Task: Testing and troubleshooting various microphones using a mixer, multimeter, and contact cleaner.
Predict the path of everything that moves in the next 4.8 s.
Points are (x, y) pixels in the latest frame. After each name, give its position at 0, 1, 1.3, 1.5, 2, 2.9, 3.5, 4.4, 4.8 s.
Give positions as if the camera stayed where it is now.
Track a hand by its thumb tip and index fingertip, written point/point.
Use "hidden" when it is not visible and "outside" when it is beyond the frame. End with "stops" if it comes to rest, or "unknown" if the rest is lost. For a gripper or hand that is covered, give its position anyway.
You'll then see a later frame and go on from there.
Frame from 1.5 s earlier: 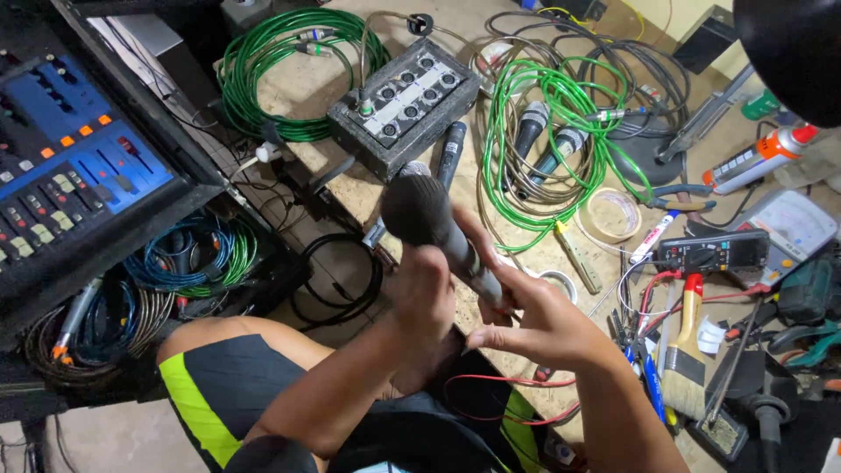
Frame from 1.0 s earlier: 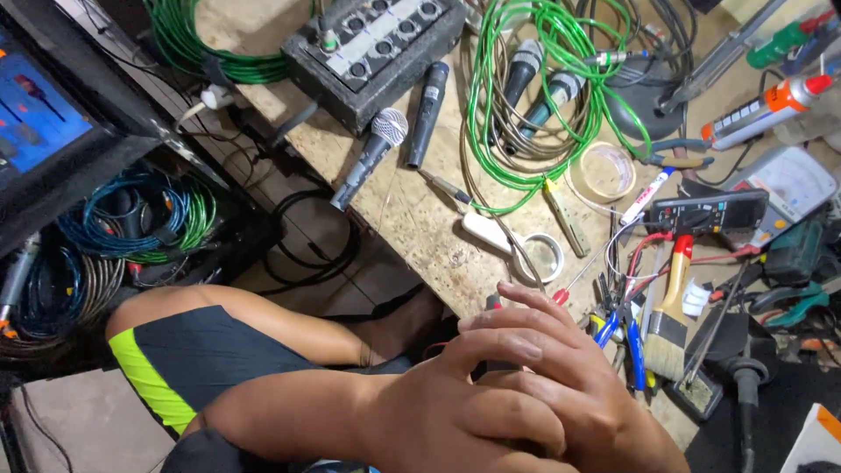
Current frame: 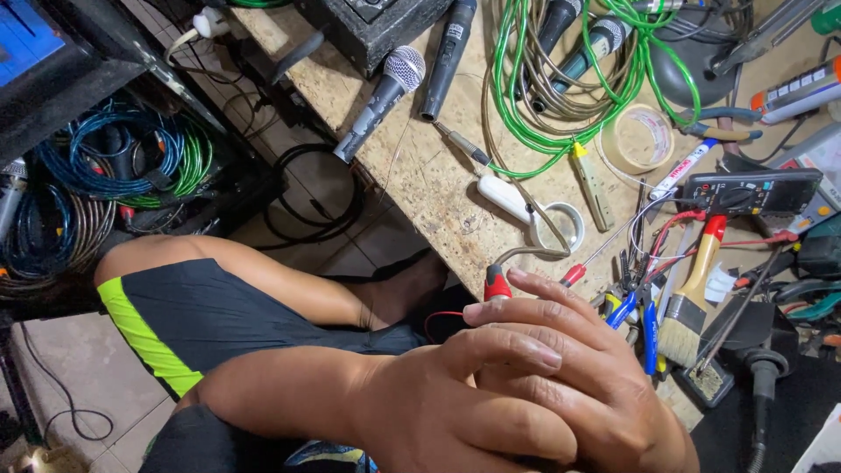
gray microphone with dark grille: hidden hidden hidden hidden (499, 386) (479, 379) (472, 376) (357, 259) (311, 162)
microphone cable with red XLR plug: (497, 285) (490, 289) (488, 291) (488, 292) (481, 303) (467, 293) (465, 292) (489, 293) (464, 256)
left hand: (520, 455)/(556, 450) (524, 472)/(560, 463) (518, 472)/(554, 466) outside/(553, 468) outside outside/(527, 466) outside/(517, 472) (296, 322)/(418, 267) (211, 176)/(303, 119)
right hand: (509, 392)/(477, 369) (503, 409)/(479, 387) (498, 404)/(479, 382) (498, 406)/(480, 385) (544, 435)/(517, 357) (517, 432)/(491, 388) (524, 440)/(485, 382) (476, 313)/(469, 278) (461, 270)/(458, 266)

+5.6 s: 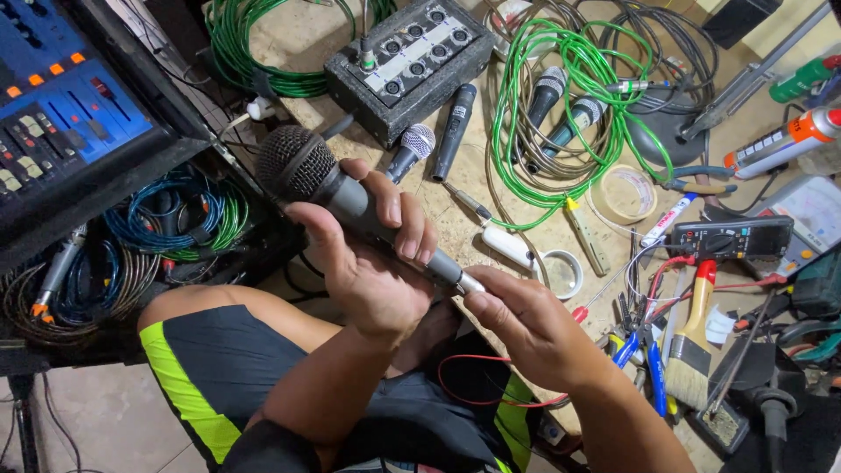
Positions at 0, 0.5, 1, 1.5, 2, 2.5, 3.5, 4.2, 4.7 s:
gray microphone with dark grille: (361, 210) (340, 217) (514, 361) (538, 446) (535, 438) (521, 434) (522, 437) (489, 173) (598, 207)
microphone cable with red XLR plug: (476, 288) (459, 290) (504, 342) (528, 357) (528, 346) (513, 343) (513, 346) (505, 267) (552, 263)
left hand: (293, 212)/(362, 174) (275, 231)/(346, 185) (556, 461)/(562, 452) (401, 373)/(407, 298) (395, 325)/(390, 313) (411, 326)/(405, 319) (405, 342)/(388, 336) (402, 326)/(391, 317) (408, 326)/(405, 316)
right hand: (470, 299)/(448, 290) (455, 305)/(437, 288) (439, 338)/(502, 343) (469, 330)/(511, 350) (475, 309)/(509, 340) (456, 308)/(493, 338) (457, 313)/(494, 342) (473, 258)/(487, 288) (540, 237)/(535, 268)

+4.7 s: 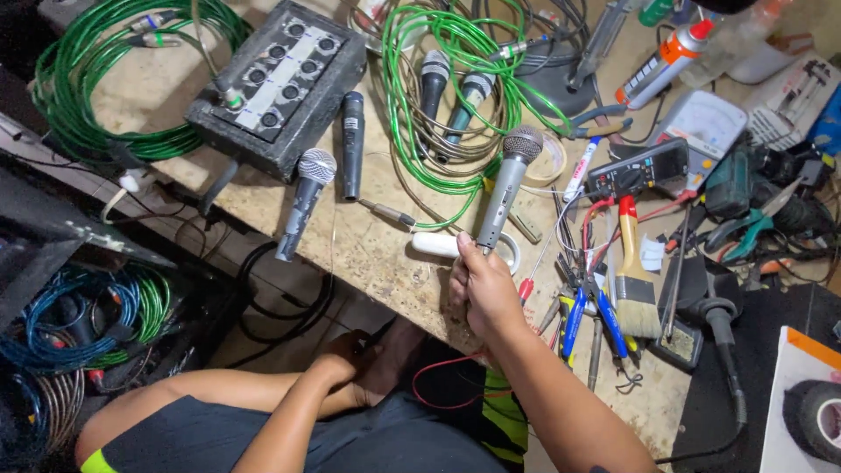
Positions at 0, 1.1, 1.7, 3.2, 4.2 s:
gray microphone with dark grille: (506, 188) (475, 182) (471, 183) stops
left hand: (376, 348)/(371, 338) (378, 348)/(371, 339) (377, 346)/(372, 338) (396, 365)/(383, 339) (389, 349)/(384, 339)
right hand: (462, 232)/(467, 265) (451, 243)/(455, 265) (448, 244)/(452, 263) (462, 248)/(454, 263) (447, 260)/(436, 262)

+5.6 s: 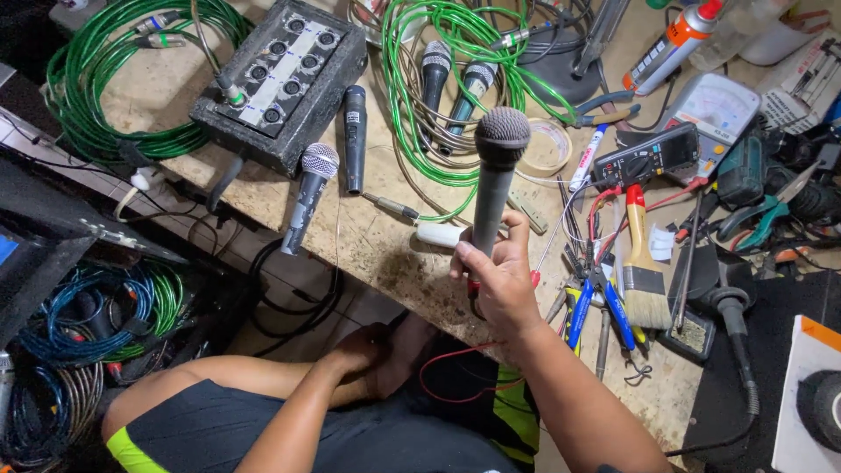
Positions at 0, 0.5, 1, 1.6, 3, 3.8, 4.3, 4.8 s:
gray microphone with dark grille: (494, 184) (446, 209) (432, 228) (700, 254) (413, 472) outside (420, 468) outside
microphone cable with red XLR plug: (474, 282) hidden hidden (571, 281) hidden (393, 347) stops
left hand: (395, 343)/(390, 328) (393, 343)/(391, 329) (391, 344)/(389, 327) (388, 347)/(389, 335) (387, 350)/(389, 340) (388, 350)/(390, 343) (384, 350)/(385, 337) outside
right hand: (462, 247)/(484, 217) (436, 256)/(457, 228) (418, 272)/(435, 230) (610, 280)/(667, 248) (388, 472)/(379, 439) outside/(402, 468) (410, 468)/(410, 463) (380, 450)/(386, 431)

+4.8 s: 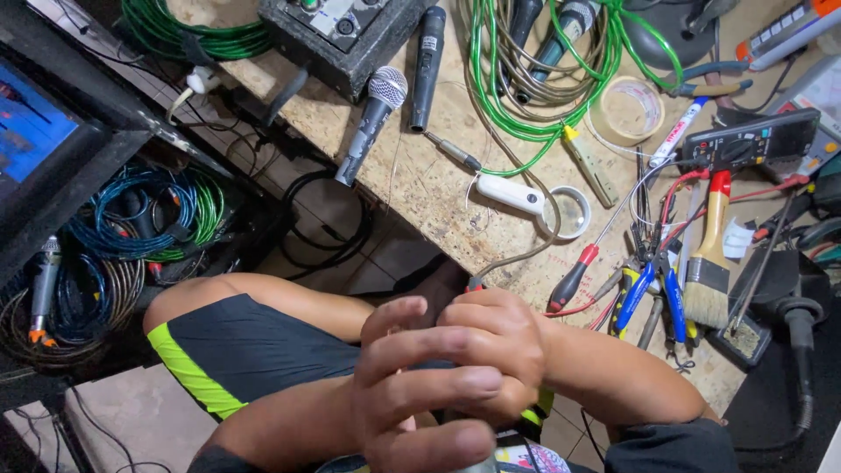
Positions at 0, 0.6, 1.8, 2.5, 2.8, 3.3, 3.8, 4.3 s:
gray microphone with dark grille: (467, 440) outside (132, 300) (258, 232) (264, 237) (198, 225) (228, 217) (257, 388)
microphone cable with red XLR plug: (474, 285) (418, 288) (396, 268) (428, 267) (430, 272) (404, 257) (407, 253) (459, 312)
left hand: (444, 447)/(467, 434) outside/(157, 380) (100, 303)/(177, 227) (207, 214)/(264, 179) (184, 220)/(249, 181) (121, 216)/(197, 180) (169, 207)/(233, 174) (324, 323)/(348, 283)
right hand: (452, 390)/(452, 372) (443, 273)/(441, 255) (416, 283)/(413, 268) (407, 272)/(406, 253) (406, 276)/(413, 257) (404, 280)/(400, 244) (403, 274)/(403, 239) (417, 323)/(409, 290)

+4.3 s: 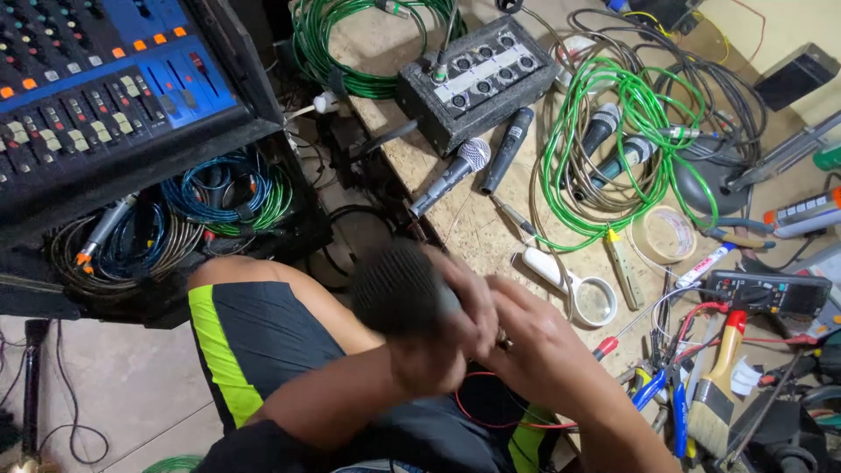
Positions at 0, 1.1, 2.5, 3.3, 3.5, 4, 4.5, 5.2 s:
gray microphone with dark grille: (423, 300) (525, 382) (497, 224) (509, 205) stops
dark microphone with silver grille: (449, 176) (449, 176) (449, 176) (465, 169) (456, 152) (433, 179) (432, 180) (533, 347)
microphone cable with red XLR plug: (503, 343) hidden (684, 248) (649, 242) (608, 242) (503, 253) (499, 259) (524, 344)
left hand: (440, 290)/(458, 271) (536, 360)/(514, 340) (501, 238)/(488, 210) (464, 184)/(450, 159) (461, 162)/(448, 154) (410, 155)/(427, 170) (410, 163)/(424, 172) (542, 466)/(589, 461)
right hand: (465, 341)/(465, 311) (486, 366)/(476, 341) (668, 262)/(674, 227) (627, 258)/(652, 222) (594, 261)/(608, 229) (504, 266)/(507, 250) (489, 265)/(498, 246) (532, 343)/(502, 334)

